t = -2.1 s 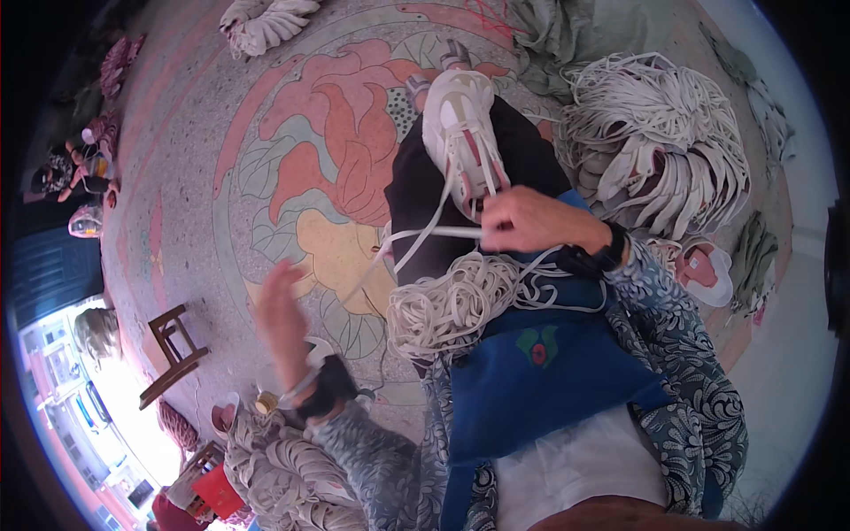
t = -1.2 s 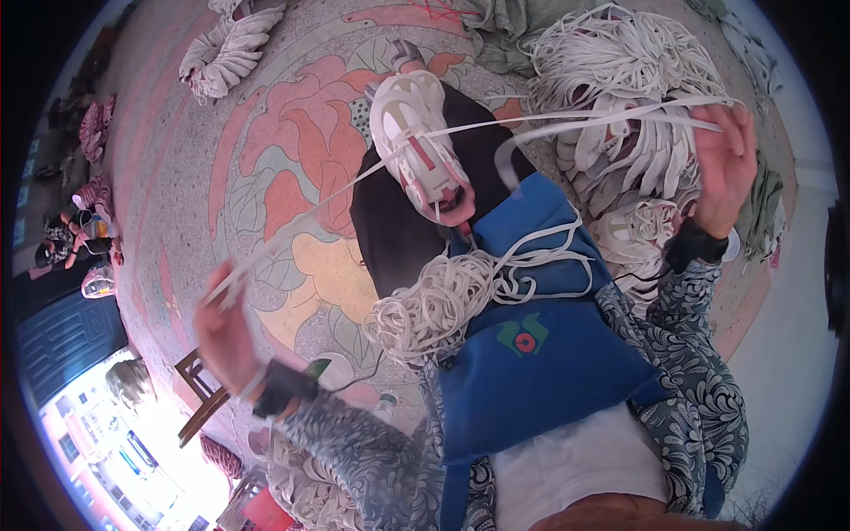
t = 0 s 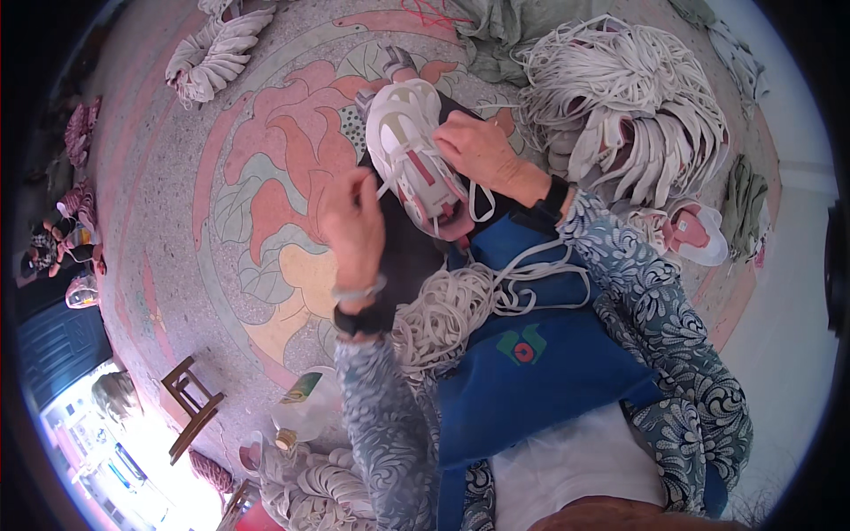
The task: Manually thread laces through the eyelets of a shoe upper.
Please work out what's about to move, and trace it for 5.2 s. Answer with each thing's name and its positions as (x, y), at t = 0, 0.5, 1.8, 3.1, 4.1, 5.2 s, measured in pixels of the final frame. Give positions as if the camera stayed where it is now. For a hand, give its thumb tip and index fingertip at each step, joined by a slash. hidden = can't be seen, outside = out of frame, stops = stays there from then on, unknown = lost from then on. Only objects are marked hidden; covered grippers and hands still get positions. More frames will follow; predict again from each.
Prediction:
flat white shoelace: (422, 149) (413, 156) (407, 152) (413, 153) (406, 169) (434, 207)
left hand: (371, 179)/(367, 175) (409, 169)/(403, 162) (414, 168)/(409, 162) (416, 166)/(403, 164) (372, 190)/(358, 187) (509, 297)/(499, 299)
right hand: (444, 144)/(442, 139) (442, 164)/(442, 158) (422, 149)/(421, 140) (442, 151)/(445, 142) (447, 176)/(450, 158) (433, 186)/(441, 162)

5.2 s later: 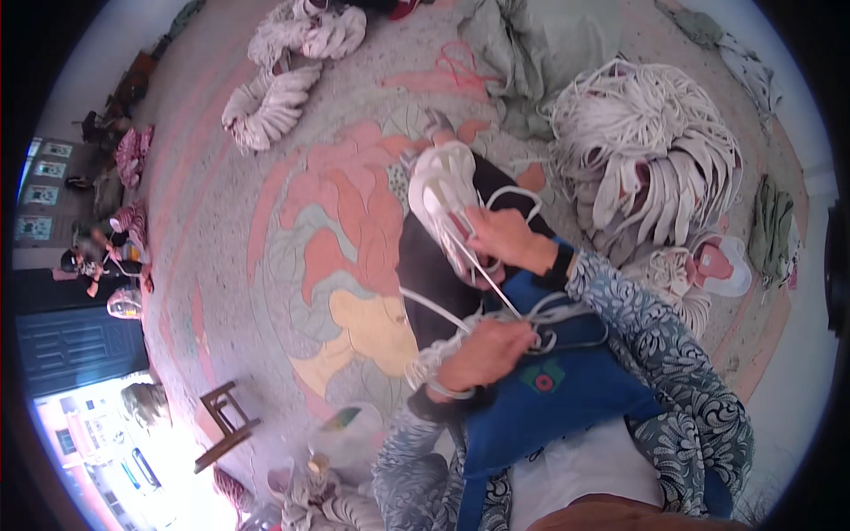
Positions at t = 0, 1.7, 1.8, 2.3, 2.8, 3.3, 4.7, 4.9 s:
flat white shoelace: (471, 259) (479, 304) (480, 305) (492, 321) (402, 365) (358, 325) (445, 306) (425, 296)
left hand: (535, 338)/(526, 340) (480, 315)/(520, 317) (484, 319)/(522, 319) (498, 329)/(518, 324) (330, 351)/(349, 343) (268, 432)/(297, 417) (393, 493)/(399, 483) (396, 490)/(409, 477)
right hand: (472, 240)/(479, 218) (505, 446)/(488, 441) (506, 454)/(489, 450) (519, 507)/(507, 500) (528, 428)/(522, 416) (491, 300)/(489, 295) (469, 277)/(464, 268) (467, 294)/(442, 266)

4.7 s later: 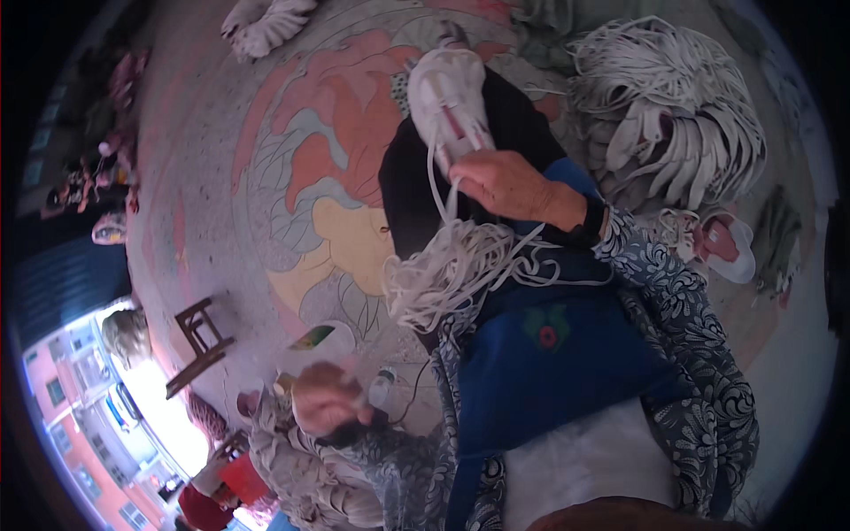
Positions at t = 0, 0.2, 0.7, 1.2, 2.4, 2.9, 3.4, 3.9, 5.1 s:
flat white shoelace: (441, 199) (419, 186) (460, 187) (460, 168) (462, 122) (465, 110) (453, 123) stops
left hand: (350, 420)/(359, 408) (354, 416)/(370, 402) (316, 225)/(314, 207) (453, 142)/(466, 160) (218, 362)/(215, 352) (195, 364)/(196, 352) (304, 247)/(302, 226) (436, 158)/(435, 163) (427, 133)/(426, 137)
right hand: (472, 177)/(468, 167) (466, 196)/(443, 158) (466, 273)/(470, 257) (471, 270)/(459, 245) (565, 84)/(567, 98) (576, 68)/(589, 82) (492, 200)/(487, 189) (544, 143)/(543, 134) (500, 115)/(500, 115)

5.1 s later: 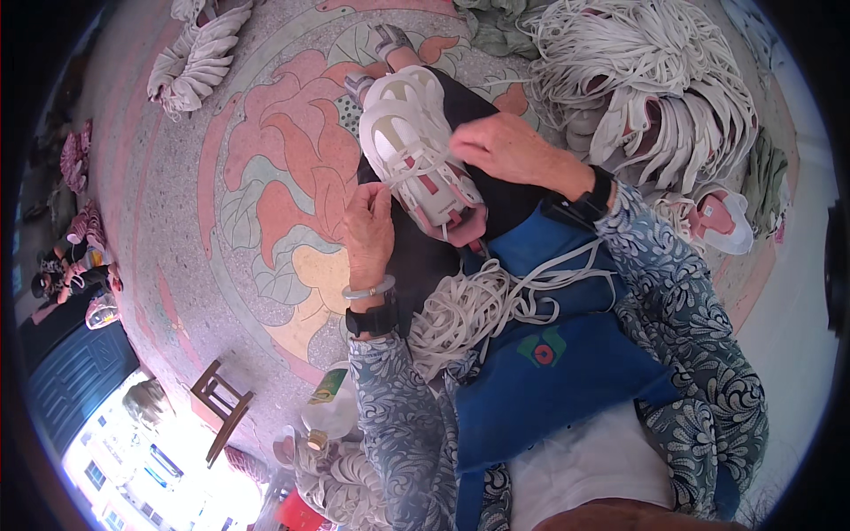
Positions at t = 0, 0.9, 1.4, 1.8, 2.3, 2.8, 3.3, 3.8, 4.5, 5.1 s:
white and pink shoe upper: (420, 165) (422, 166) (421, 165) (421, 163) (416, 162) (410, 150) (420, 128) (417, 131) (412, 144) (418, 139)
flat white shoelace: (412, 165) (417, 163) (415, 163) (416, 156) (409, 165) (406, 162) (394, 158) (398, 151) (416, 148) (422, 147)
left hand: (387, 188)/(387, 189) (394, 184)/(391, 185) (395, 177)/(390, 180) (419, 187)/(394, 170) (396, 194)/(390, 179) (408, 189)/(401, 172) (433, 156)/(421, 145) (422, 154)/(413, 151) (392, 175)/(386, 174) (414, 183)/(399, 180)
right hand: (461, 150)/(461, 148) (453, 148)/(456, 147) (441, 154)/(452, 150) (443, 154)/(443, 132) (453, 171)/(450, 156) (450, 170)/(435, 161) (455, 139)/(449, 132) (432, 174)/(428, 170) (410, 183)/(412, 176) (417, 179)/(416, 171)

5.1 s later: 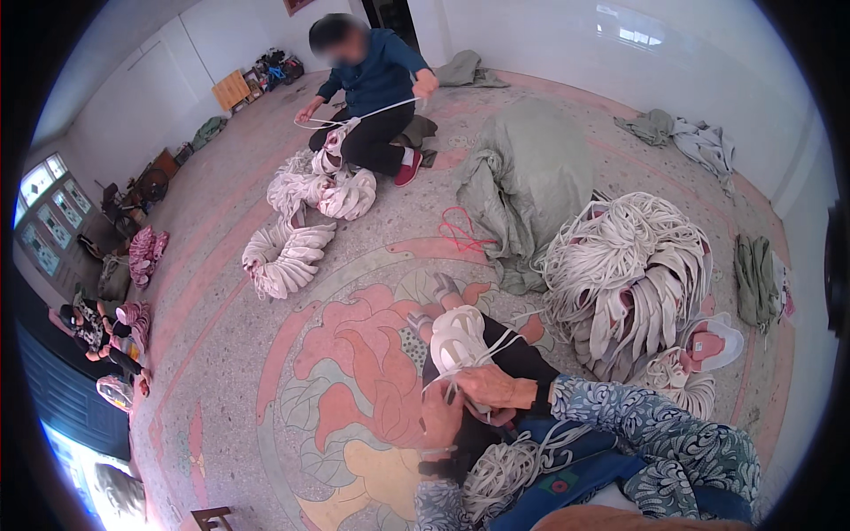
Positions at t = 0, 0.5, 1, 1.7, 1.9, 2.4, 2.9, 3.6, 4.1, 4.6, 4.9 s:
flat white shoelace: (467, 364) (486, 401) (522, 400) (513, 401) (508, 384) (505, 414) (483, 389) (485, 404) (493, 405) (491, 414) (505, 421)
left hand: (461, 391)/(450, 389) (470, 380)/(494, 383) (626, 441)/(634, 438) (481, 401)/(493, 399) (480, 395)/(491, 397) (469, 394)/(498, 394) (502, 405)/(516, 413) (499, 433)/(518, 444) (523, 437)/(534, 449) (512, 453)/(522, 467) (545, 449)/(548, 460)
right hand: (464, 387)/(463, 381) (520, 488)/(521, 486) (491, 380)/(486, 400) (529, 407)/(529, 416) (529, 392)/(525, 403) (538, 443)/(525, 452) (489, 370)/(485, 358) (491, 372)/(494, 366) (488, 368)/(487, 359) (498, 351)/(501, 348) (495, 396)/(496, 404)

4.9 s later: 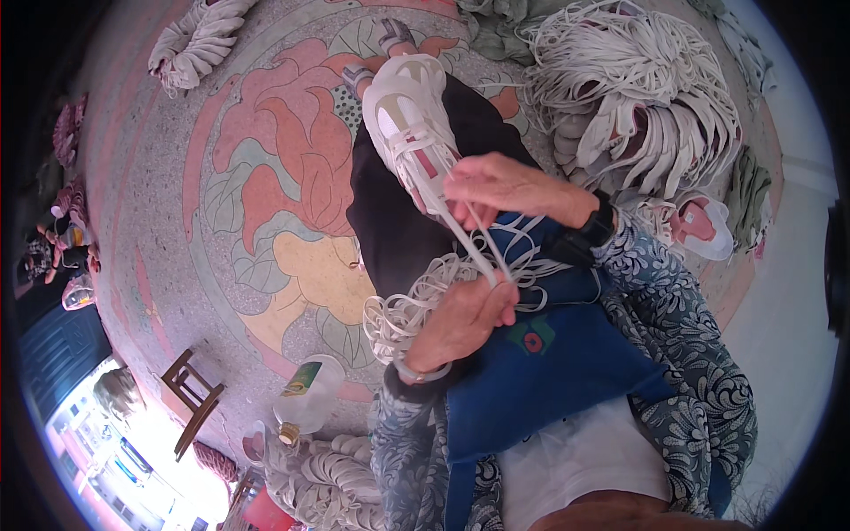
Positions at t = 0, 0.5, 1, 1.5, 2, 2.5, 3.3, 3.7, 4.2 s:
flat white shoelace: (461, 228) (428, 168) (430, 174) (447, 169) (427, 168) (408, 195) (415, 156) stops
left hand: (511, 284)/(510, 296) (399, 161)/(392, 148) (403, 153)/(403, 162) (401, 151)/(389, 154) (370, 145)/(358, 154) (416, 196)/(428, 204) (244, 340)/(250, 339) (218, 439)/(217, 436) (330, 276)/(335, 265)
right hand: (451, 189)/(450, 199) (448, 180)/(447, 192) (445, 184)/(439, 190) (481, 178)/(477, 196) (430, 195)/(433, 208) (431, 285)/(437, 275) (522, 112)/(516, 121) (559, 71)/(554, 68) (496, 173)/(472, 168)

